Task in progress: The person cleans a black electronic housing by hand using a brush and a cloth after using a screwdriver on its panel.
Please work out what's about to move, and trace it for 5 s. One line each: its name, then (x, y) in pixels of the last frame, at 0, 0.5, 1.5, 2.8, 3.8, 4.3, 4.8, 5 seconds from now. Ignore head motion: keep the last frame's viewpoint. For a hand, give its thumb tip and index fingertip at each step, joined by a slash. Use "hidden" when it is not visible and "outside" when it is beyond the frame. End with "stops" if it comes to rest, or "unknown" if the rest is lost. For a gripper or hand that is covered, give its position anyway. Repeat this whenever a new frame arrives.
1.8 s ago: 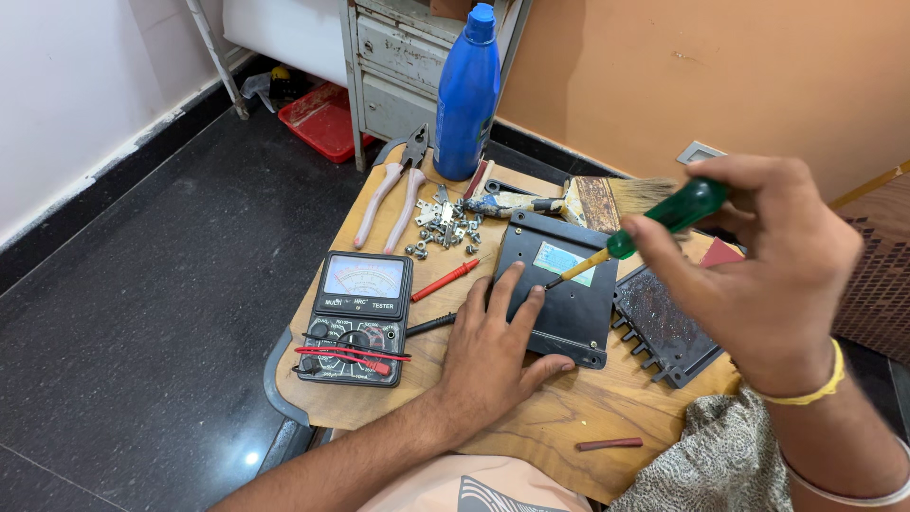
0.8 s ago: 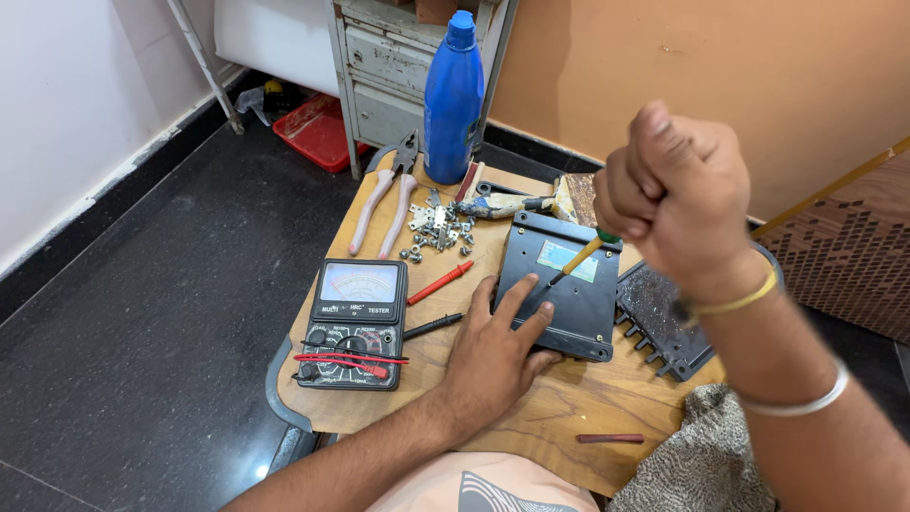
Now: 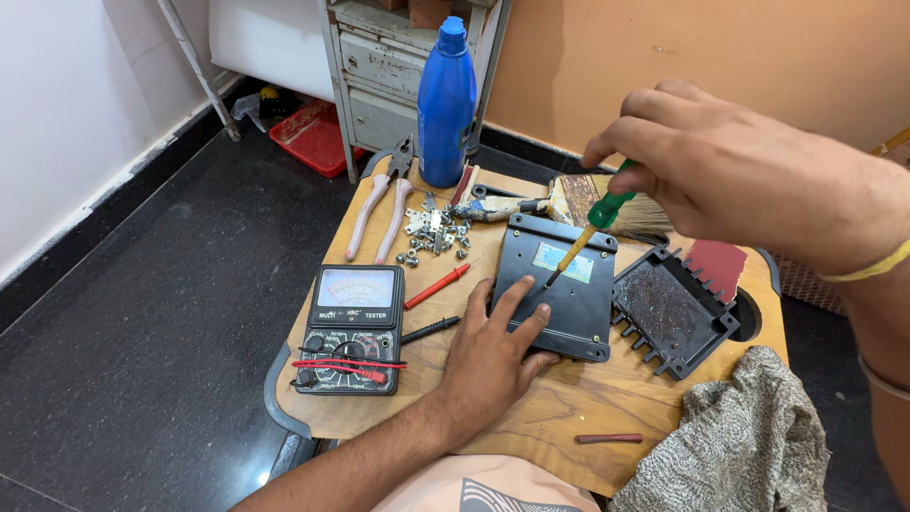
green-handled screwdriver: (600, 216) (596, 229) (602, 228) (623, 227) (819, 198) (868, 262) (713, 324) (659, 350)
left hand: (552, 364)/(544, 311) (551, 364)/(542, 310) (554, 368)/(547, 311) (548, 298)/(540, 279) (645, 355)/(645, 333) (685, 324)/(685, 303) (572, 318)/(496, 240) (548, 305)/(485, 243)
right hand: (613, 190)/(596, 159) (612, 210)/(647, 180) (632, 222)/(596, 187) (642, 188)/(678, 143) (907, 168)/outside outside (658, 316)/(659, 294) (591, 333)/(612, 309)

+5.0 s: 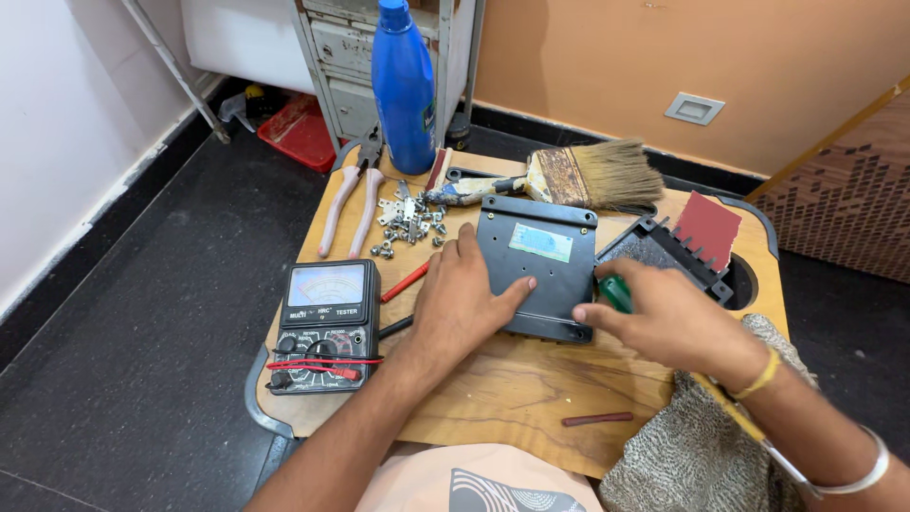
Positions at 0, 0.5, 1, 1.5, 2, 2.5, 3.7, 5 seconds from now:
green-handled screwdriver: (647, 324) (649, 322) (610, 295) (639, 276) (567, 295) (651, 279) (866, 221) (613, 381)
deep black finned housing with label: (535, 269) (531, 265) (482, 239) (461, 256) (463, 271) (434, 270) (511, 305) (467, 250)
small black component with white wires: hidden hidden hidden (565, 284) (573, 270) (586, 250) (748, 211) (748, 211)
left hand: (529, 286)/(462, 227) (526, 278)/(468, 219) (463, 231)/(460, 189) (376, 226)/(447, 219) (373, 233)/(444, 233) (354, 237)/(421, 235) (485, 293)/(502, 289) (438, 259)/(413, 226)
right hand: (574, 312)/(598, 285) (574, 294)/(597, 271) (533, 306)/(481, 225) (587, 277)/(591, 244) (562, 311)/(554, 250) (608, 290)/(611, 238) (796, 207)/(819, 215) (589, 283)/(590, 263)

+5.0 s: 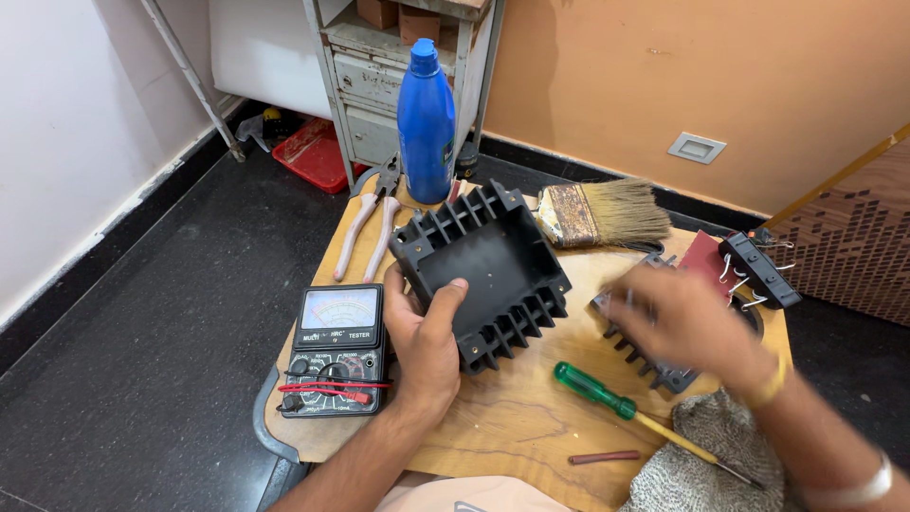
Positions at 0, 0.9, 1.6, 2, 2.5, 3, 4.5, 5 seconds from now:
deep black finned housing with label: (481, 276) (481, 269) (489, 259) (494, 268) (512, 269) (529, 285) (587, 210) (578, 210)
wide worn paintbrush: (567, 216) (657, 192) (763, 161) (758, 170) (683, 194) (650, 209) hidden (900, 112)
left hand: (456, 286)/(431, 252) (421, 263)/(436, 251) (445, 257)/(438, 225) (493, 279)/(464, 242) (519, 295)/(488, 250) (489, 264)/(494, 243) (561, 248)/(553, 199) (559, 241)/(550, 197)
right hand: (599, 314)/(601, 294) (647, 169)/(661, 140) outside/(862, 105) (778, 162)/(802, 143) (708, 164)/(739, 139) (761, 197)/(760, 181) unknown

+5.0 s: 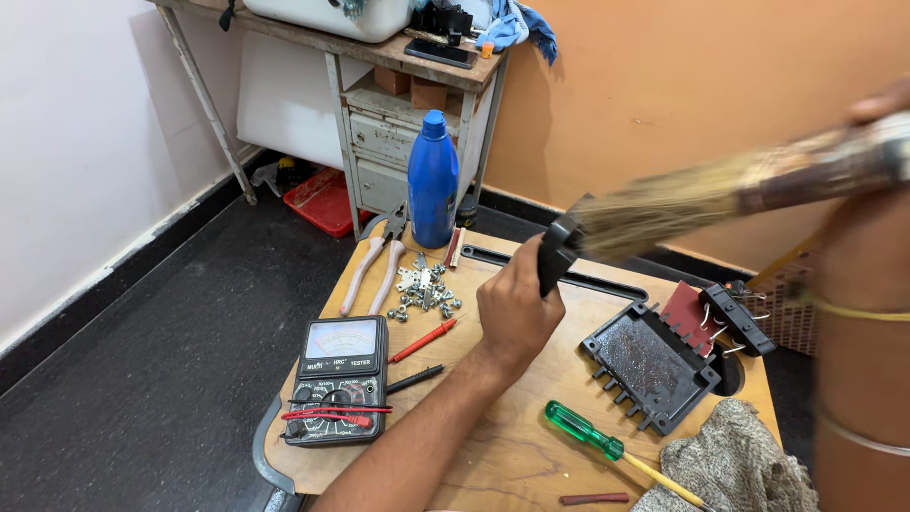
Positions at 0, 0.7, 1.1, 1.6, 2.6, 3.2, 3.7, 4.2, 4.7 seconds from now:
deep black finned housing with label: (566, 245) (565, 237) (568, 260) (579, 276) (572, 300) (576, 300) (549, 304) (545, 311) (539, 315)
wide worn paintbrush: (796, 174) (723, 233) (754, 235) (758, 142) (670, 148) (714, 151) (637, 200) (626, 201) (616, 195)
left hand: (549, 273)/(540, 233) (541, 267)/(534, 232) (553, 290)/(538, 255) (542, 308)/(537, 275) (537, 292)/(538, 272) (543, 290)/(544, 269) (523, 292)/(521, 277) (516, 297)/(513, 282) (512, 302)/(508, 286)
right hand: (891, 82)/(848, 95) (826, 84)/(806, 86) (844, 80)/(828, 80) (885, 113)/(877, 107) (724, 146)/(797, 155) (777, 137)/(866, 99) (684, 170)/(688, 165) (719, 120)/(691, 137) (659, 142)/(675, 125)

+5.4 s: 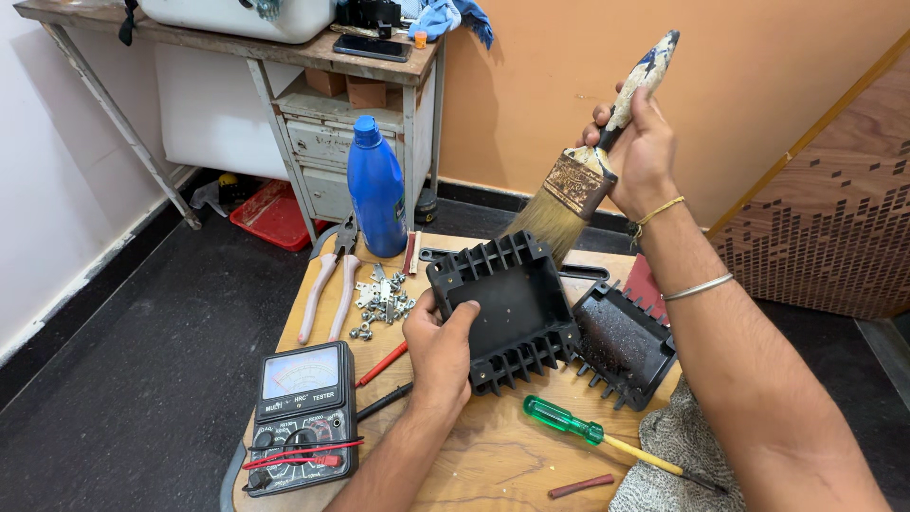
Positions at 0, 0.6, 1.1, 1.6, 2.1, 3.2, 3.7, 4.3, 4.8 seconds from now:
deep black finned housing with label: (505, 311) (504, 312) (503, 307) (511, 200) (513, 205) (489, 219) (505, 215) (517, 223) (522, 219)
wide worn paintbrush: (580, 182) (586, 184) (614, 180) (618, 217) (623, 233) (645, 170) (652, 167) (654, 204) (693, 179)
left hand: (472, 303)/(468, 287) (474, 304)/(469, 289) (473, 292)/(469, 283) (515, 205)/(487, 189) (496, 208)/(480, 196) (501, 231)/(476, 215) (523, 235)/(483, 206) (528, 241)/(494, 210) (536, 238)/(491, 211)
right hand: (647, 87)/(621, 84) (617, 128)/(628, 75) (681, 75)/(676, 92) (783, 89)/(757, 107) (681, 64)/(695, 90) (837, 57)/(764, 121) (773, 3)/(711, 75) outside/(807, 98) outside/(834, 97)

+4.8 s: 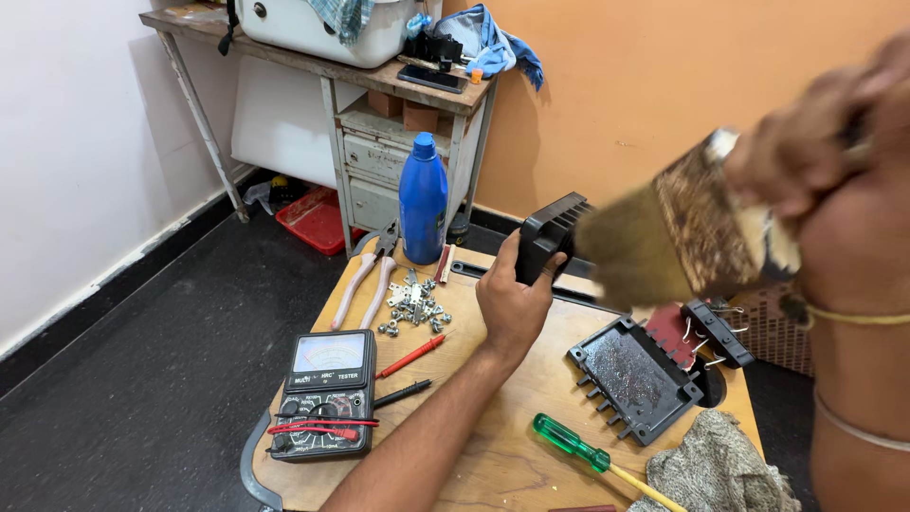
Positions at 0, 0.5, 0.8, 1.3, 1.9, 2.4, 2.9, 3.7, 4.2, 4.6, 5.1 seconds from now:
deep black finned housing with label: (555, 239) (533, 255) (581, 253) (563, 258) (553, 268) (539, 260) (553, 273) (562, 275) (558, 272) (556, 271) (563, 273)
wide worn paintbrush: (718, 216) (723, 185) (754, 174) (782, 183) (709, 194) (666, 219) (734, 203) (818, 149) (800, 175) (774, 189) (748, 200)
left hand: (565, 257)/(526, 228) (552, 263)/(530, 230) (574, 285)/(549, 244) (549, 266)/(528, 245) (537, 257)/(524, 246) (512, 244)/(504, 236) (503, 253)/(512, 246) (517, 259)/(523, 250) (520, 253)/(522, 251) (520, 255)/(521, 250) (526, 257)/(526, 254)
right hand: outside/(850, 160) outside/(845, 143) outside/(843, 142) outside/(884, 163) outside/(836, 150) outside/(812, 195) outside/(849, 174) outside/(904, 127) outside/(888, 132) outside/(876, 134) outside/(866, 155)

